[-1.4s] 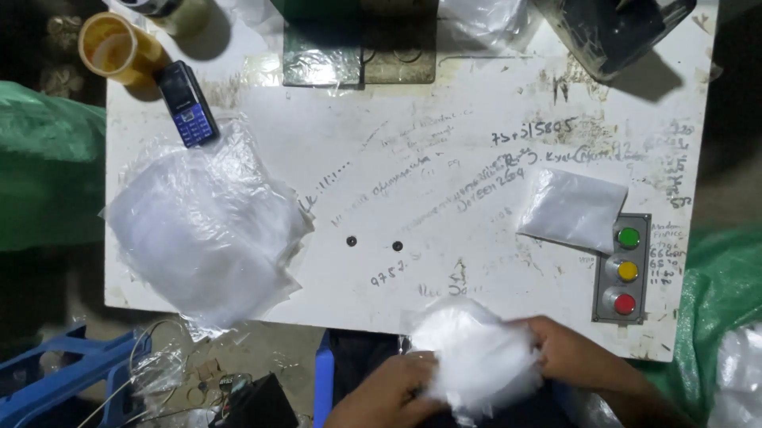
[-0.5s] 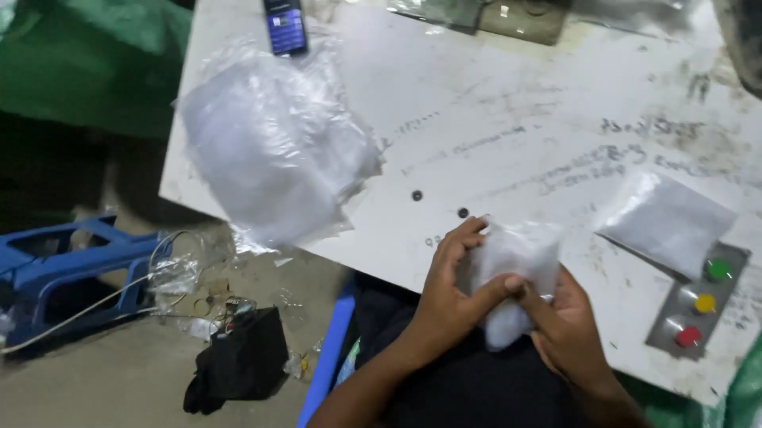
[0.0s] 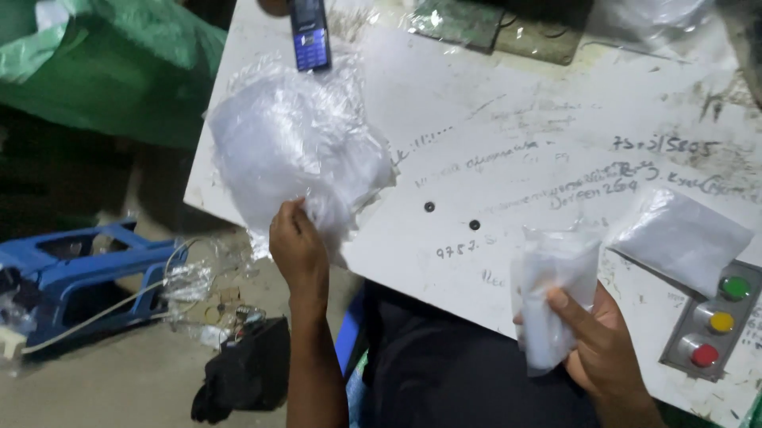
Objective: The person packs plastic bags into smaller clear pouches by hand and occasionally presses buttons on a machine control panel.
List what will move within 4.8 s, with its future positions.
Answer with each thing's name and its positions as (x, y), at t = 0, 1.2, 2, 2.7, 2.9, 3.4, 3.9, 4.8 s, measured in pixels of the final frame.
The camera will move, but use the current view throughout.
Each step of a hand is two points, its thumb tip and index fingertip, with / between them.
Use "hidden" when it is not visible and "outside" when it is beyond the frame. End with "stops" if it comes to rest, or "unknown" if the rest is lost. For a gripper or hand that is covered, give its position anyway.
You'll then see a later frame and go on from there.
folded bundle of plastic bags: (555, 295) (481, 313) (529, 254) (508, 272) (509, 282) (488, 273) (501, 315) (507, 269)
small clear pouch: (312, 190) (460, 245) (523, 252) (509, 269) (510, 279) (489, 270) (502, 313) (507, 269)
left hand: (299, 204)/(312, 211) (514, 264)/(505, 272) (543, 270)/(538, 261) (520, 238)/(532, 213) (525, 254)/(530, 251) (497, 244)/(502, 238) (506, 275)/(504, 268) (526, 279)/(520, 286)
right hand: (557, 290)/(549, 268) (505, 316)/(496, 280) (592, 263)/(588, 251) (511, 310)/(529, 266) (525, 309)/(549, 265) (508, 314)/(511, 279) (533, 284)/(538, 283) (720, 185)/(739, 176)

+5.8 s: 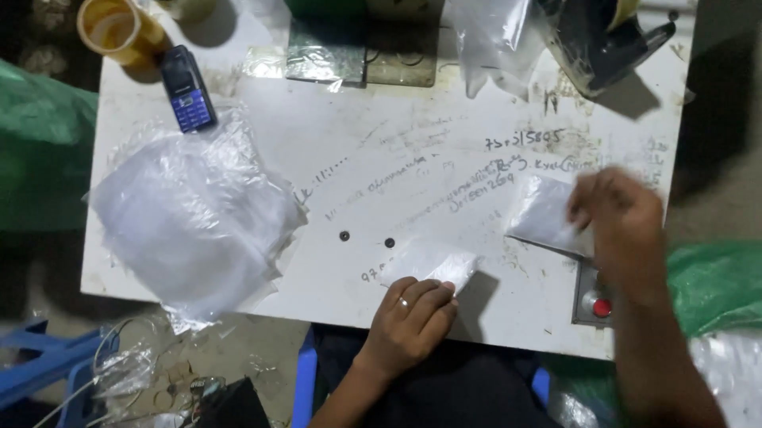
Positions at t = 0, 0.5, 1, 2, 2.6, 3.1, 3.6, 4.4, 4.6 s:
folded bundle of plastic bags: (431, 273) (477, 294) (575, 218) (588, 226) stops
small clear pouch: (431, 273) (477, 294) (575, 218) (588, 226) stops
bundle of clear plastic bags: hidden hidden hidden (517, 54) (516, 201) (483, 297) (491, 268) (526, 248) (527, 250)
bundle of clear plastic bags: hidden hidden hidden outside (357, 173) (361, 180) stops
left hand: (455, 300)/(451, 306) (462, 280)/(452, 280) (365, 183)/(373, 185) outside (417, 218)/(417, 195) (524, 282)/(493, 258) (453, 271)/(433, 268) (408, 265)/(427, 223) (409, 245)/(417, 229)
right hand: (588, 172)/(575, 208) (483, 287)/(481, 267) (566, 228)/(602, 188) (501, 87)/(530, 73) (525, 230)/(520, 219) (559, 283)/(527, 246) (518, 264)/(520, 233) (530, 270)/(559, 231) (539, 271)/(570, 229)

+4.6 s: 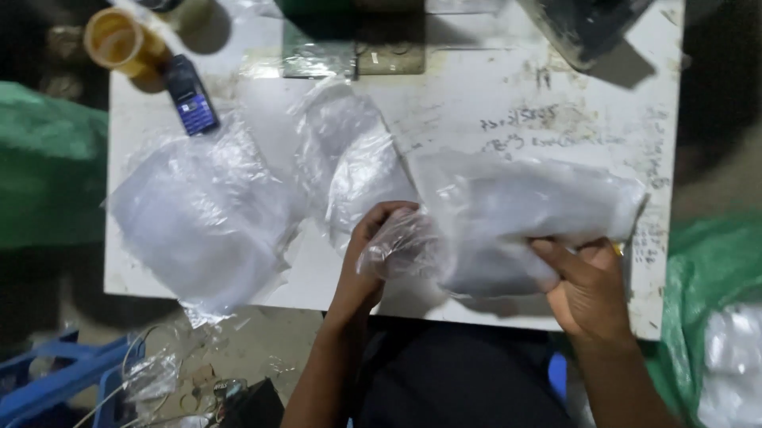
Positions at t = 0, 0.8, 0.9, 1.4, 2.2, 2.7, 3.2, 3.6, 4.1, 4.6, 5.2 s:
bundle of clear plastic bags: (524, 226) (458, 331) (457, 339) (462, 348) (465, 274) (507, 263) (545, 194) (495, 243) (488, 258) (500, 262) (374, 298)
small clear pouch: hidden hidden hidden hidden hidden hidden hidden (236, 239) (242, 244) (266, 241) (289, 303)
left hand: (407, 229)/(414, 214) (461, 365)/(466, 336) (449, 354)/(455, 325) (444, 370)/(437, 361) (465, 295)/(444, 273) (328, 273)/(329, 274) (258, 257)/(227, 257) (254, 265)/(252, 267) (263, 262)/(268, 261) (263, 216)/(272, 229) (273, 326)/(289, 315)
right hand: (539, 246)/(568, 202) (494, 338)/(496, 302) (490, 321)/(494, 281) (470, 330)/(472, 299) (473, 302)/(480, 274) (502, 273)/(503, 247) (538, 198)/(560, 171) (488, 251)/(492, 243) (477, 265)/(480, 249) (487, 273)/(495, 246) (381, 314)/(381, 297)

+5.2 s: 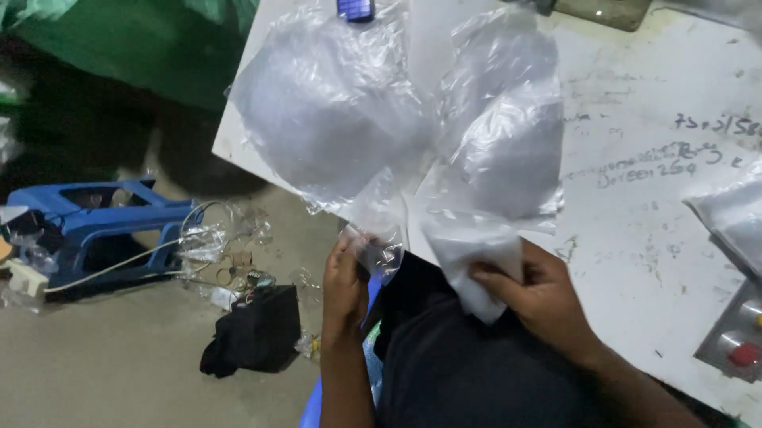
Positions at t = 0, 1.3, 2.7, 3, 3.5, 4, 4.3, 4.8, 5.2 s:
bundle of clear plastic bags: (474, 256) (518, 259) (614, 240) (612, 245) (606, 236) (611, 240) (534, 257) (526, 266) (590, 311)
small clear pouch: hidden hidden hidden hidden hidden (392, 102) (481, 210) (522, 227) (581, 288)
pile of empty clear pouches: (331, 109) (331, 109) (324, 88) (340, 67) stops
left hand: (353, 241)/(370, 237) (355, 254)/(358, 253) (377, 76)/(358, 35) (381, 60)/(381, 32) (414, 201)/(423, 212) (391, 122)/(382, 121) (485, 219)/(481, 201) (536, 222)/(527, 240) (589, 265)/(581, 258)
right hand: (476, 274)/(480, 257) (504, 256)/(512, 251) (601, 252)/(597, 247) (600, 250)/(598, 240) (593, 240)/(596, 236) (598, 244)/(598, 238) (535, 268)/(541, 236) (543, 288)/(534, 261) (583, 279)/(594, 246)

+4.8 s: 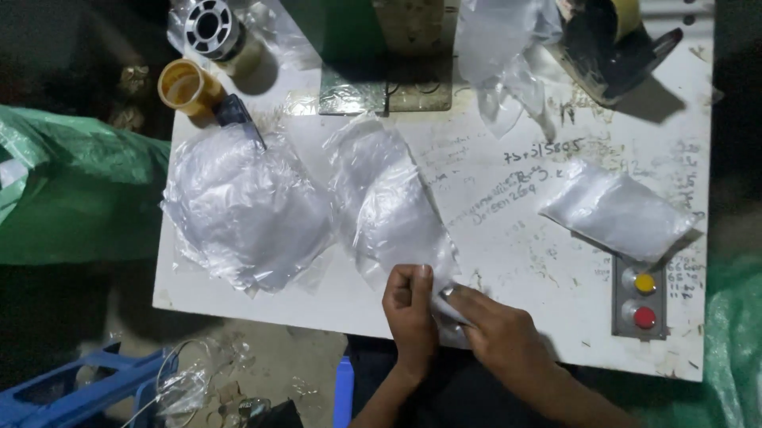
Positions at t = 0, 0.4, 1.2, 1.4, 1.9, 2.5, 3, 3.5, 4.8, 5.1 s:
folded bundle of plastic bags: (629, 216) (629, 216) (629, 216) (629, 216) (629, 216) (629, 216) (629, 216) (629, 216) (629, 216) (592, 234)
small clear pouch: (629, 216) (629, 216) (629, 216) (629, 216) (629, 216) (629, 216) (629, 216) (629, 216) (629, 216) (592, 234)
packed pouch of plastic bags: (566, 196) (566, 196) (566, 196) (566, 196) (566, 196) (566, 196) (566, 196) (566, 196) (566, 196) (570, 223)
bundle of clear plastic bags: (450, 309) (500, 333) (530, 276) (520, 299) (516, 313) (517, 303) (523, 236) (531, 235) (656, 225) (601, 214)
small clear pouch: (429, 279) (485, 315) (530, 272) (521, 293) (516, 309) (517, 303) (523, 236) (531, 235) (656, 225) (601, 214)
left hand: (431, 274)/(431, 291) (476, 297)/(469, 292) (528, 305)/(526, 266) (509, 266)/(515, 240) (509, 280)/(499, 273) (502, 283)/(495, 282) (519, 260)/(515, 265) (547, 262)/(542, 265) (506, 289)/(510, 278) (385, 259)/(388, 260)
right hand: (471, 323)/(455, 302) (487, 306)/(489, 274) (531, 291)/(542, 274) (520, 297)/(528, 264) (527, 301)/(525, 280) (523, 284)/(522, 273) (648, 10)/(651, 28) (650, 166)/(644, 190) (662, 222)/(679, 209) (584, 218)/(608, 179)

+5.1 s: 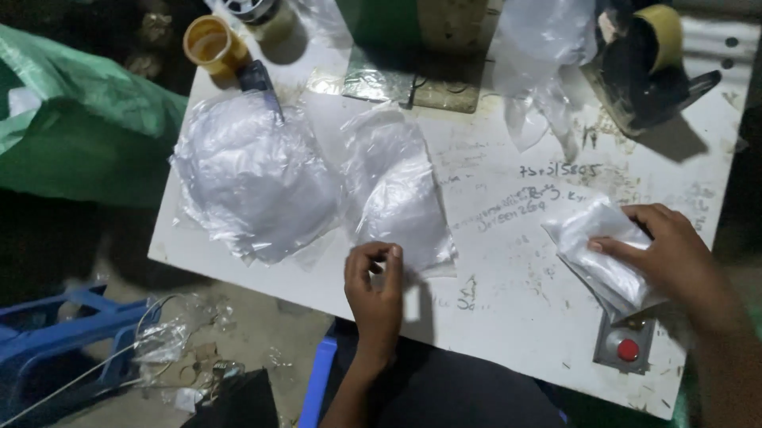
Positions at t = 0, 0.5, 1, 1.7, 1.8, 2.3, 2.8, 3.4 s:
bundle of clear plastic bags: (395, 190) (413, 185) (433, 180) (476, 333) (481, 350) (487, 372) (494, 330) (507, 306)
left hand: (392, 251)/(395, 253) (406, 183)/(354, 168) (438, 179)/(409, 170) (430, 335)/(403, 347) (443, 322)/(416, 342) (468, 326)/(433, 355) (464, 305)/(441, 278) (444, 296)/(447, 284)

